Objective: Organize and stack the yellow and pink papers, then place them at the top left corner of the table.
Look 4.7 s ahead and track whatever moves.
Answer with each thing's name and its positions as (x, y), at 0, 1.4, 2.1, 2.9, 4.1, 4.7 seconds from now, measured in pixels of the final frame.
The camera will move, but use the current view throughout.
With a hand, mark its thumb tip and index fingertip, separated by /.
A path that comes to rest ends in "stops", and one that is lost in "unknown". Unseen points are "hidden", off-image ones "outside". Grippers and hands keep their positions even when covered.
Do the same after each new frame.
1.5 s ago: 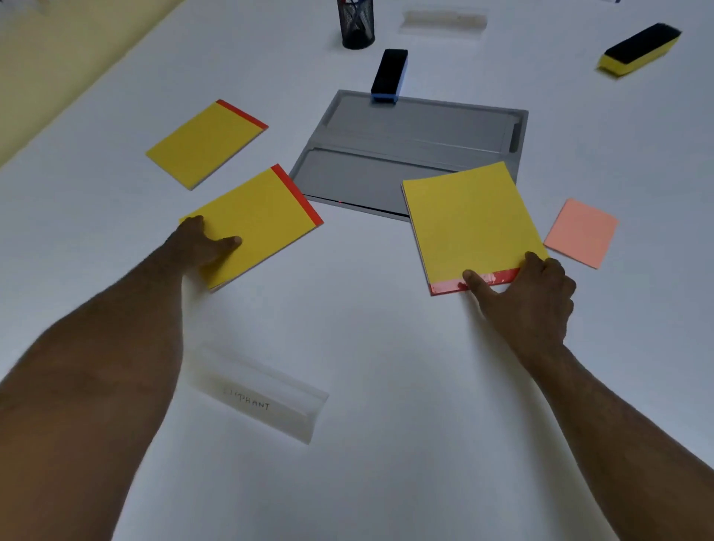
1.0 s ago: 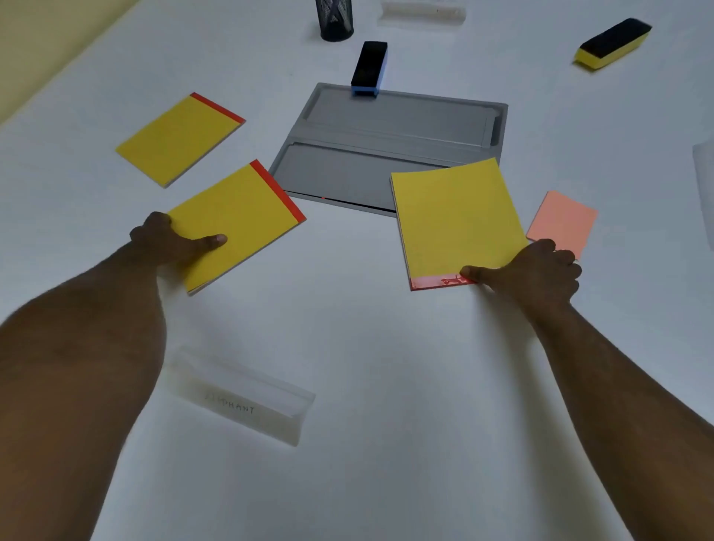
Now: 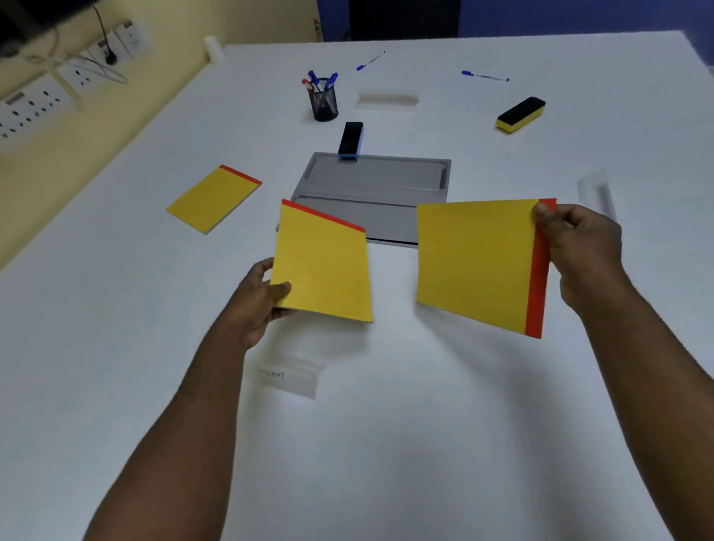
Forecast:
yellow notepad with red binding: (322, 263) (526, 513) (443, 376) (452, 419) hidden hidden
yellow notepad with red binding: (484, 263) (525, 476) (436, 366) (447, 407) hidden hidden
pink sticky note pad: (490, 239) (490, 239) (489, 238) (522, 286) hidden hidden
left hand: (287, 285)/(281, 262) (488, 528)/(439, 444) (410, 397)/(407, 372) (419, 442)/(410, 412) unknown
right hand: (536, 206)/(534, 211) (560, 329)/(559, 321) (495, 258)/(511, 232) (536, 298)/(541, 291) unknown

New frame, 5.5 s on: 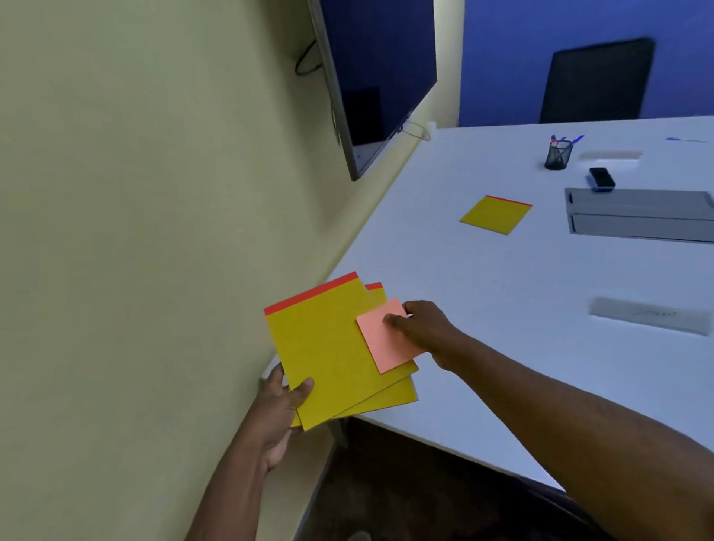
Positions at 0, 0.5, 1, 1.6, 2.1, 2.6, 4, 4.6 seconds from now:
yellow notepad with red binding: (346, 355) (349, 341) (354, 321) (354, 263) (352, 278) hidden hidden hidden
yellow notepad with red binding: (337, 349) (358, 353) (355, 344) (359, 294) (361, 308) (364, 320) (350, 332) (350, 332)
yellow notepad with red binding: (496, 214) (496, 214) (496, 214) (496, 214) (496, 214) (496, 214) (497, 213) (475, 229)
pink sticky note pad: (389, 336) (391, 337) (430, 326) stops
left hand: (312, 375)/(305, 352) (316, 342)/(320, 337) (327, 320)/(329, 313) (330, 280)/(327, 260) (332, 284)/(325, 274) (340, 290)/(334, 285) (475, 216)/(464, 217) (438, 237)/(438, 232)
right hand: (384, 309)/(388, 316) (391, 319)/(395, 323) (437, 305)/(452, 308) (384, 269)/(380, 264) (378, 288)/(380, 285) (383, 299)/(383, 301) (507, 227)/(511, 226) (486, 247)/(495, 242)

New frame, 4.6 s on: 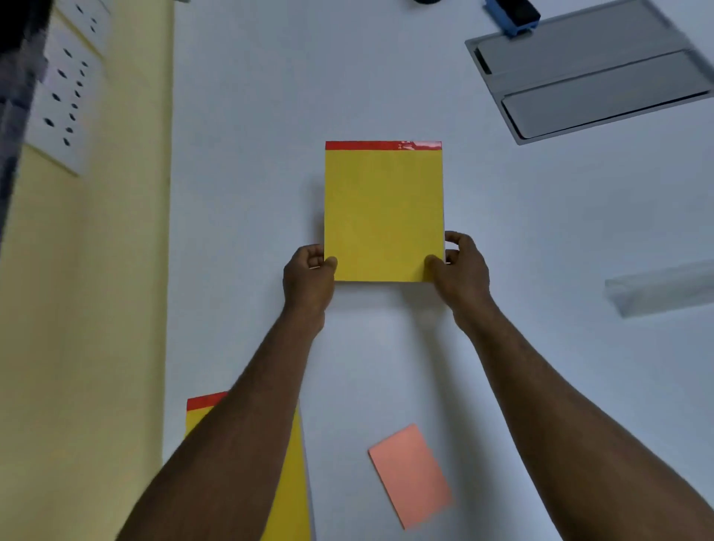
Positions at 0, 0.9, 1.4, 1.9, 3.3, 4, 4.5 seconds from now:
yellow notepad with red binding: (384, 211) (232, 489) (235, 500) (238, 491) (238, 483) stops
pink sticky note pad: (411, 475) (411, 475) (411, 475) (411, 475) (402, 482) (288, 485) (283, 469)
left hand: (328, 265)/(325, 254) outside/(173, 534) outside/(183, 536) outside/(169, 513) outside/(189, 508) outside/(190, 508) outside/(190, 508)
right hand: (432, 264)/(438, 239) outside/(302, 525) outside/(308, 510) outside/(312, 498) (404, 499)/(430, 470) (265, 465)/(249, 443) (290, 476)/(327, 457)

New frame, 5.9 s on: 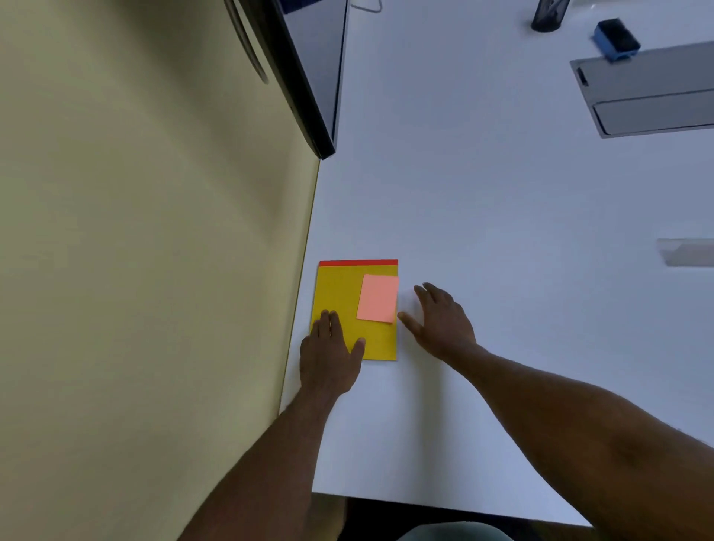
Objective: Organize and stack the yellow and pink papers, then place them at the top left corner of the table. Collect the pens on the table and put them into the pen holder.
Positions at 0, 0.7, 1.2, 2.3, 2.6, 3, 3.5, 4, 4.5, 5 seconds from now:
left hand: (360, 337)/(329, 309) (514, 394)/(478, 328) unknown
right hand: (402, 311)/(420, 286) (583, 411)/(633, 361) unknown

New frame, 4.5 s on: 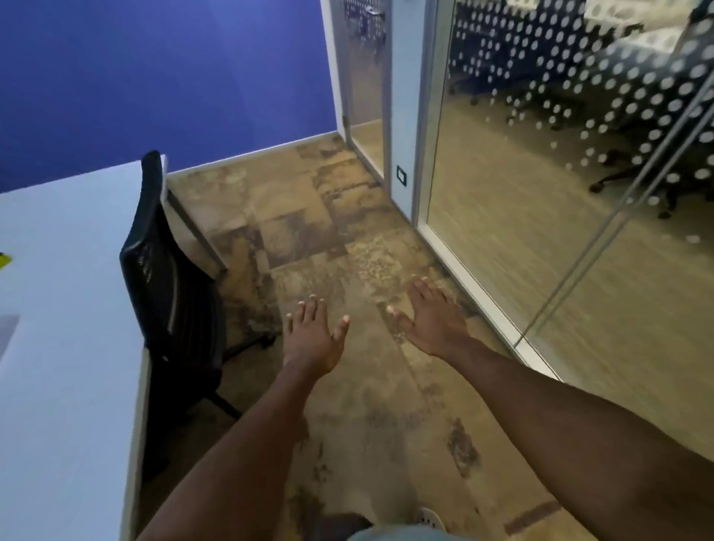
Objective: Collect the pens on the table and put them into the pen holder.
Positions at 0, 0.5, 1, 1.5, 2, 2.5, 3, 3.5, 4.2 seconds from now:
left hand: (342, 311)/(317, 294) (293, 206)/(275, 204) (268, 146)/(250, 148) (239, 106)/(224, 111) (194, 95)/(180, 100) (139, 106)/(124, 114) (70, 125)/(57, 136) (18, 156)/(9, 169) outside
right hand: (389, 302)/(406, 276) (323, 197)/(333, 186) (294, 135)/(299, 131) (260, 101)/(261, 100) (206, 80)/(206, 78) (148, 94)/(144, 96) (78, 108)/(68, 118) (13, 137)/(4, 151) outside

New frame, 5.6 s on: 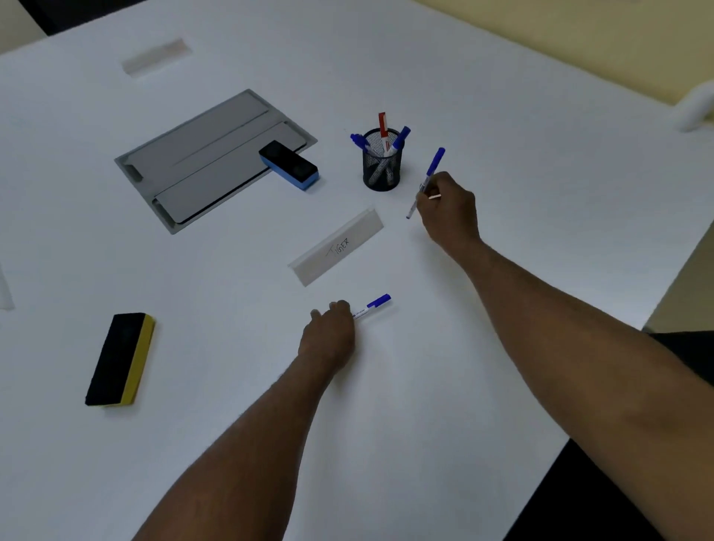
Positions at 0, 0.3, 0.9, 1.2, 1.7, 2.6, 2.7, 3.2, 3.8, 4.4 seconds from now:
blue-capped ballpoint pen: (426, 182) (400, 95) (397, 138) (397, 138) (397, 138) hidden hidden hidden hidden hidden
blue-capped ballpoint pen: (358, 313) (357, 310) (357, 305) (354, 292) (396, 206) (398, 146) (399, 139) (399, 139) hidden hidden
black mesh pen holder: (382, 161) (382, 161) (382, 161) (382, 161) (382, 161) (382, 161) (382, 161) (381, 159) (394, 159) (482, 273)
left hand: (335, 323)/(341, 318) (338, 316)/(343, 315) (340, 314)/(344, 312) (343, 300)/(339, 298) (373, 357)/(339, 302) (388, 382)/(345, 305) (388, 382)/(345, 306) (387, 381)/(346, 304) (386, 382)/(344, 306) (374, 453)/(346, 403)
right hand: (421, 186)/(426, 184) (398, 108)/(400, 107) (391, 144)/(409, 146) (370, 252)/(382, 278) (399, 198)/(404, 200) (383, 138)/(398, 110) (385, 133)/(410, 106) (366, 170)/(404, 149) (374, 167)/(409, 143) (456, 308)/(520, 231)

